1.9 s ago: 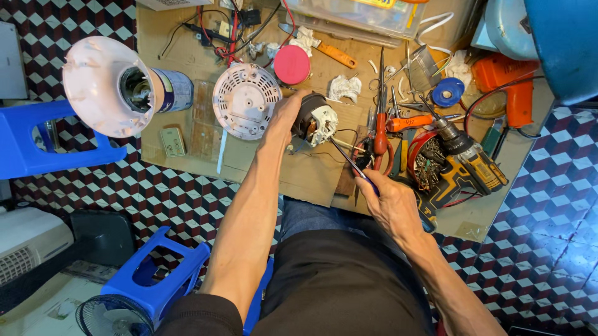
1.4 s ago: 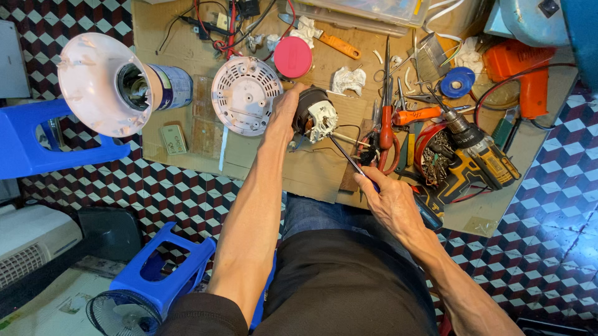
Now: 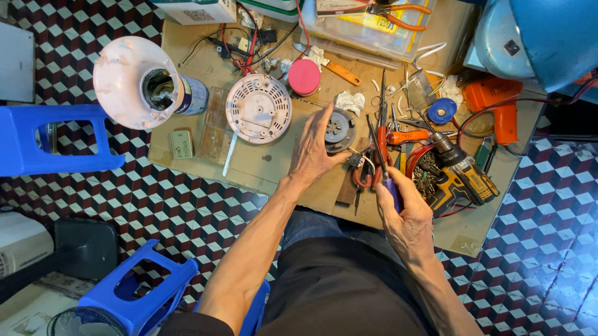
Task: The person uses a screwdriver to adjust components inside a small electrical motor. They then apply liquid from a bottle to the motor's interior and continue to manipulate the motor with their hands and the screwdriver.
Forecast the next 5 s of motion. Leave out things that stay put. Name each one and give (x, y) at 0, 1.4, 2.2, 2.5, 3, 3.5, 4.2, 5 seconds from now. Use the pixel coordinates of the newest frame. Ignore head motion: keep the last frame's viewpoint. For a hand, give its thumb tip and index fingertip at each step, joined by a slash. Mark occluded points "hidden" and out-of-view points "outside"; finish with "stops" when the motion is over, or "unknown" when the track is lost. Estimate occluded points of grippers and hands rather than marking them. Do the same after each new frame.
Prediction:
small dark electric motor with white end cap and wires: (337, 130) (339, 133) (334, 130) (315, 124) (320, 138) (343, 126) (379, 103) (382, 109)
screwdriver with purple handle: (384, 170) (393, 173) (400, 170) (397, 160) (418, 163) stops
left hand: (347, 156)/(328, 105) (347, 155)/(336, 132) (347, 149)/(325, 125) (322, 127)/(298, 119) (304, 129)/(311, 120) (325, 115)/(337, 118) (369, 108)/(364, 88) (374, 120)/(367, 83)
right hand: (380, 191)/(390, 171) (390, 188)/(395, 176) (401, 192)/(412, 171) (393, 195)/(408, 174) (376, 184)/(386, 172) (378, 160)/(388, 148) (406, 123)/(410, 111) (414, 114)/(412, 105)

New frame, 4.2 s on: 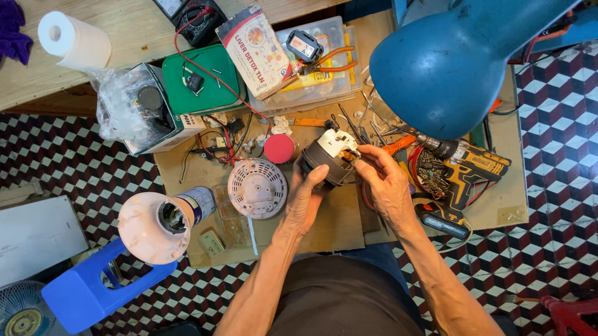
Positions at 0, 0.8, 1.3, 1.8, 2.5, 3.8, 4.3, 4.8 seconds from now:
small dark electric motor with white end cap and wires: (331, 157) (335, 160) (337, 156) (344, 163) (346, 166) (339, 175) (339, 168) (349, 154)
left hand: (322, 170)/(315, 147) (330, 178)/(316, 143) (338, 180)/(314, 139) (350, 193)/(317, 140) (342, 196)/(327, 143) (325, 164)/(322, 160) (332, 167)/(320, 160) (336, 172)/(319, 153)
right hand: (359, 163)/(359, 149) (361, 154)/(359, 141) (366, 154)/(360, 140) (372, 164)/(365, 142) (354, 191)/(364, 143) (353, 195)/(354, 146) (360, 174)/(344, 169) (367, 158)/(350, 146)

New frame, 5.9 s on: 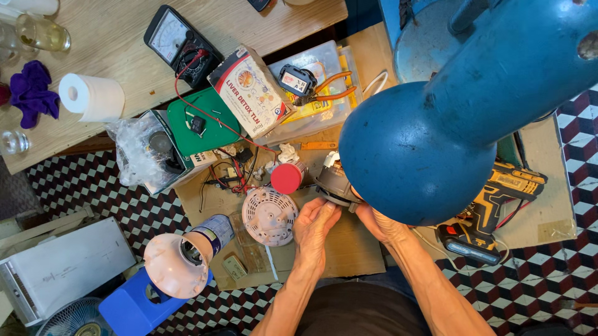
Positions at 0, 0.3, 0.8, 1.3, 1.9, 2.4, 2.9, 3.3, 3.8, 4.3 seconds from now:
small dark electric motor with white end cap and wires: (338, 182) (339, 183) (341, 185) (342, 190) (333, 192) (336, 191) (332, 194) (329, 191) (322, 192) (324, 193)
left hand: (330, 204)/(329, 199) (330, 205)/(335, 202) (332, 208)/(341, 212) (334, 215)/(346, 213) (337, 224)/(327, 217) (317, 215)/(305, 194) (334, 204)/(318, 180) (314, 194)/(321, 179) (298, 193)/(320, 188) (305, 195)/(316, 187)
right hand: (356, 189)/(361, 172) (367, 189)/(367, 168) (369, 187)/(365, 168) (375, 190)/(368, 171) (341, 204)/(336, 182) (322, 203)/(335, 182) (318, 209)/(350, 178) (321, 228)/(358, 180) (318, 239)/(340, 198) (332, 237)/(342, 201)

